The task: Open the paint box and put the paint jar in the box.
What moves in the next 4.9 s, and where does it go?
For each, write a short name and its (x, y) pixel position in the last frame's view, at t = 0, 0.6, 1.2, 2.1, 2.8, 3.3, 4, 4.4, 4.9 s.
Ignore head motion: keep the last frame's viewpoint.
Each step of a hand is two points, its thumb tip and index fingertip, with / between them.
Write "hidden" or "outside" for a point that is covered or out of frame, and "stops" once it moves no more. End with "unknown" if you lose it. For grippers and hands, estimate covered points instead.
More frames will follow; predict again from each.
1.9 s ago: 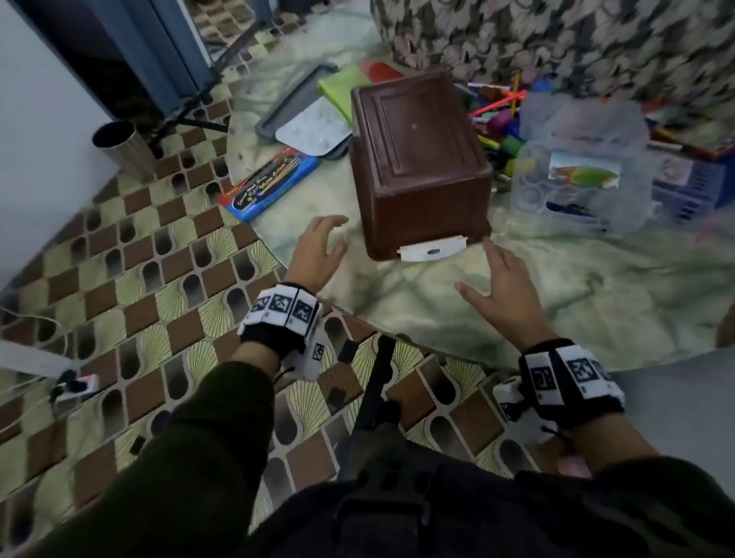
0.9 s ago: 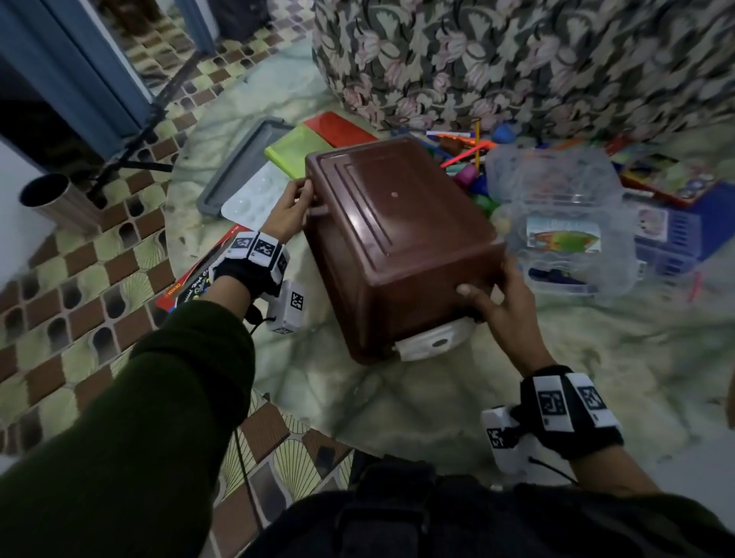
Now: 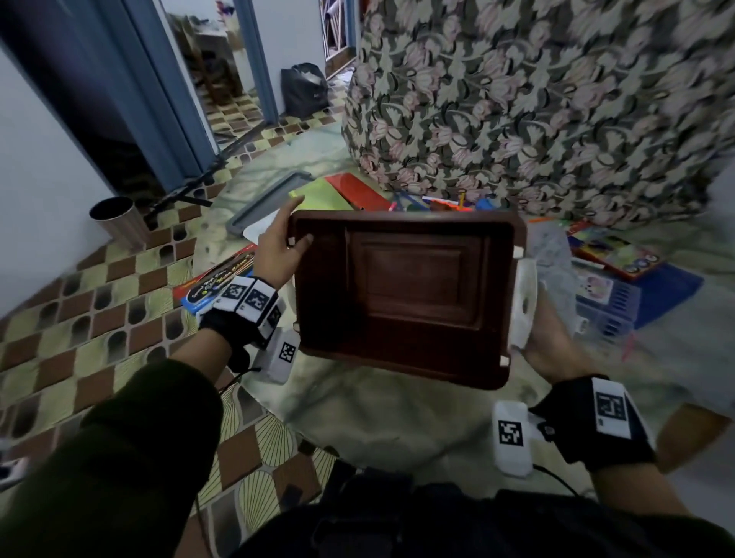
brown plastic bin: (409, 295) (316, 322) (293, 333) (284, 285) (281, 271) stops
clear plastic paint box: (554, 262) (554, 262) (554, 262) (554, 262) (554, 262) (554, 262) (522, 271) (571, 195) (546, 175)
left hand: (310, 237)/(301, 199) (232, 246)/(243, 212) (218, 303)/(212, 270) (218, 255)/(218, 227) (318, 275)/(327, 253) (470, 318)/(468, 296) (491, 289)/(468, 260) (515, 210)/(507, 162) (502, 141)/(498, 158)
right hand: (510, 279)/(487, 280) (410, 295)/(407, 273) (348, 324)/(370, 285) (342, 270)/(361, 246) (427, 293)/(420, 271) (556, 331)/(556, 303) (560, 332)/(577, 291) (627, 212)/(638, 189) (657, 164)/(669, 138)

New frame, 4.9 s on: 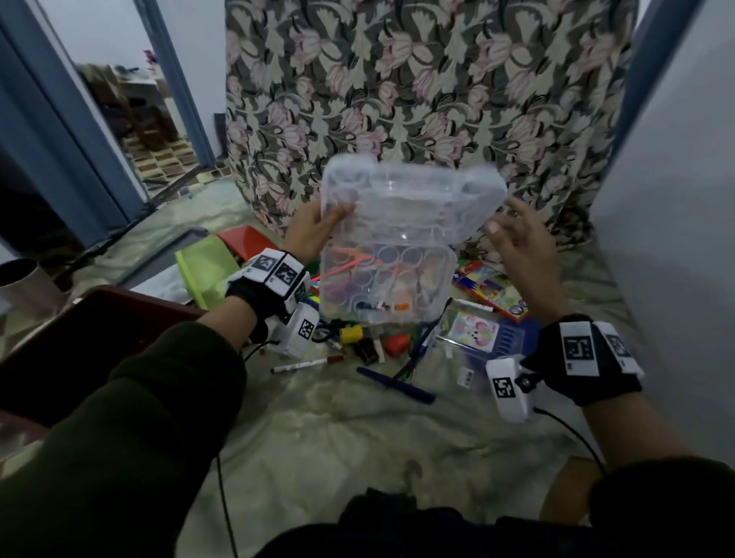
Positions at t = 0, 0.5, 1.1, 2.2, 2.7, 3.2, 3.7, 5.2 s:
clear plastic paint box: (396, 236) (396, 324) (360, 485) (372, 449) (377, 422) stops
black paint jar: (366, 349) (366, 349) (366, 349) (366, 349) (366, 349) (366, 349) (368, 314) (337, 336)
red paint jar: (396, 344) (396, 344) (396, 344) (396, 344) (396, 344) (396, 344) (391, 313) (376, 317)
left hand: (348, 204)/(351, 219) (339, 279)/(327, 243) (297, 431)/(297, 402) (309, 387)/(312, 357) (317, 368)/(324, 340) (349, 330)/(345, 305) (357, 325)/(364, 301) (345, 343)/(342, 323)
right hand: (488, 224)/(497, 196) (461, 295)/(471, 253) (427, 446)/(423, 399) (429, 383)/(426, 368) (428, 357)/(432, 349) (407, 321)/(408, 307) (389, 326)/(386, 305) (378, 330)/(370, 310)

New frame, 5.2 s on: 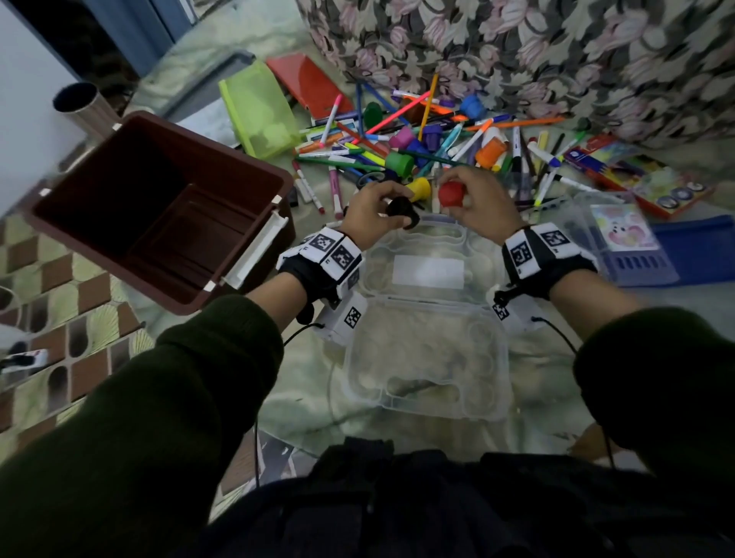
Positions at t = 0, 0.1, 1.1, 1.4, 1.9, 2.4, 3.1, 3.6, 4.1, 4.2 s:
black paint jar: (401, 211) (398, 219) (369, 315) stops
red paint jar: (451, 193) (444, 208) (399, 319) stops
green paint jar: (399, 164) (399, 164) (399, 164) (399, 164) (405, 164) (405, 168) (435, 247) (427, 321) stops
yellow paint jar: (419, 189) (419, 189) (419, 189) (419, 189) (415, 188) (415, 191) (468, 249) (465, 327) (458, 324) (457, 324)
left hand: (407, 220)/(406, 195) (402, 228)/(405, 203) (374, 333)/(381, 303) (381, 284)/(383, 269) (396, 181)/(408, 156) (394, 175)/(405, 151) (439, 264)/(442, 235) (425, 335)/(439, 311) (426, 333)/(440, 307) (428, 334)/(442, 304)
right hand: (448, 210)/(443, 184) (433, 227)/(437, 197) (395, 341)/(387, 309) (399, 286)/(399, 266) (429, 197)/(420, 172) (420, 206)/(421, 181) (459, 265)/(465, 234) (458, 345)/(461, 313) (455, 340)/(452, 309) (453, 341)/(455, 307)

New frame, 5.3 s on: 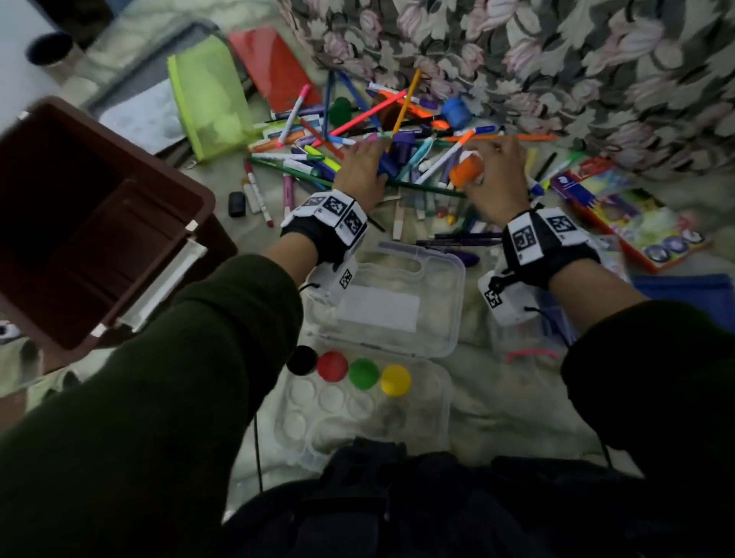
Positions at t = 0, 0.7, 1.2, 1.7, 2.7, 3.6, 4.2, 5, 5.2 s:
dark blue paint jar: (388, 168) (385, 173) (437, 275) (429, 386) stops
orange paint jar: (465, 171) (467, 174) (493, 300) (452, 419) (424, 424) stops
magenta paint jar: (371, 147) (371, 147) (371, 147) (371, 147) (371, 147) (371, 147) (374, 155) (370, 167) (361, 214)
purple paint jar: (402, 147) (402, 147) (402, 147) (402, 147) (402, 147) (402, 147) (403, 147) (414, 159) (411, 207)
left hand: (380, 175)/(384, 139) (373, 176)/(379, 157) (441, 281)/(446, 255) (423, 409)/(449, 385) (422, 388)/(451, 376) (406, 237)/(420, 234) (363, 171)/(365, 137) (366, 173)/(374, 147) (360, 224)/(371, 193)
right hand: (467, 177)/(466, 149) (458, 178)/(479, 154) (496, 292)/(488, 273) (433, 428)/(450, 410) (408, 438)/(425, 408) (447, 258)/(445, 235) (401, 163)/(406, 126) (397, 170)/(405, 137) (390, 227)/(397, 194)

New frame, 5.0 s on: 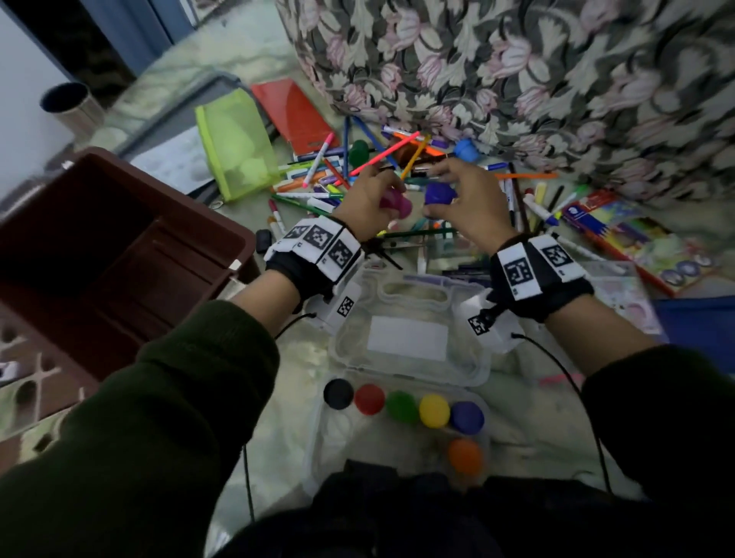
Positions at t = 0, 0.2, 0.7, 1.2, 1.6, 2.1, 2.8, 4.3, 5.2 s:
magenta paint jar: (395, 204) (392, 249) (381, 413) (395, 447) stops
purple paint jar: (439, 196) (442, 242) (432, 422) (433, 453) stops
dark green paint jar: (358, 153) (358, 153) (358, 153) (358, 153) (358, 153) (358, 153) (358, 153) (384, 299) (326, 430)
white paint jar: (484, 196) (484, 196) (484, 196) (484, 196) (484, 196) (484, 196) (484, 196) (442, 296) (368, 442)
left hand: (393, 209)/(398, 185) (394, 258)/(402, 229) (379, 437)/(399, 401) (386, 474)/(405, 441) (394, 465)/(408, 431) (413, 434)/(418, 424) (414, 197)/(416, 176) (387, 310)/(403, 284) (328, 465)/(343, 427)
right hand: (423, 206)/(428, 176) (423, 260)/(428, 229) (416, 443)/(416, 407) (419, 475)/(423, 436) (429, 476)/(426, 431) (441, 431)/(434, 412) (486, 214)/(487, 186) (422, 304)/(426, 283) (361, 461)/(354, 432)

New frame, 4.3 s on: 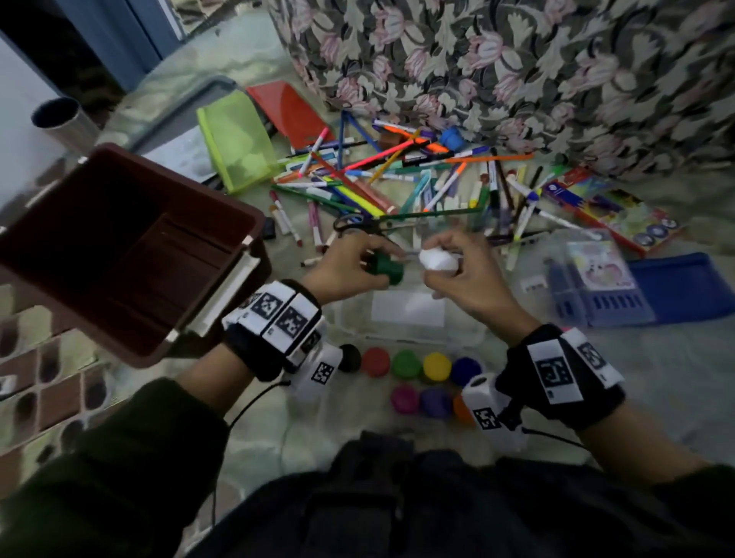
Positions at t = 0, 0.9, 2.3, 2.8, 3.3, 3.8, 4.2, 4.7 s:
dark green paint jar: (385, 268) (337, 391) stops
white paint jar: (438, 260) (378, 396) (372, 395) stops
light blue paint jar: (452, 139) (452, 139) (452, 139) (452, 139) (451, 138) (460, 135) (461, 200) (461, 342)
brown paint jar: hidden hidden hidden (396, 137) (394, 143) (403, 142) (399, 192) (358, 316)
left hand: (388, 276)/(402, 254) (340, 422)/(353, 386) (410, 238)/(418, 233) (392, 156)/(388, 134) (387, 142)/(390, 132) (391, 145)/(395, 125) (403, 212)/(402, 180) (364, 338)/(377, 309)
right hand: (419, 270)/(423, 249) (371, 415)/(364, 389) (454, 246)/(443, 233) (469, 152)/(469, 133) (447, 145)/(447, 137) (447, 147)/(455, 121) (449, 208)/(453, 184) (454, 347)/(456, 322)

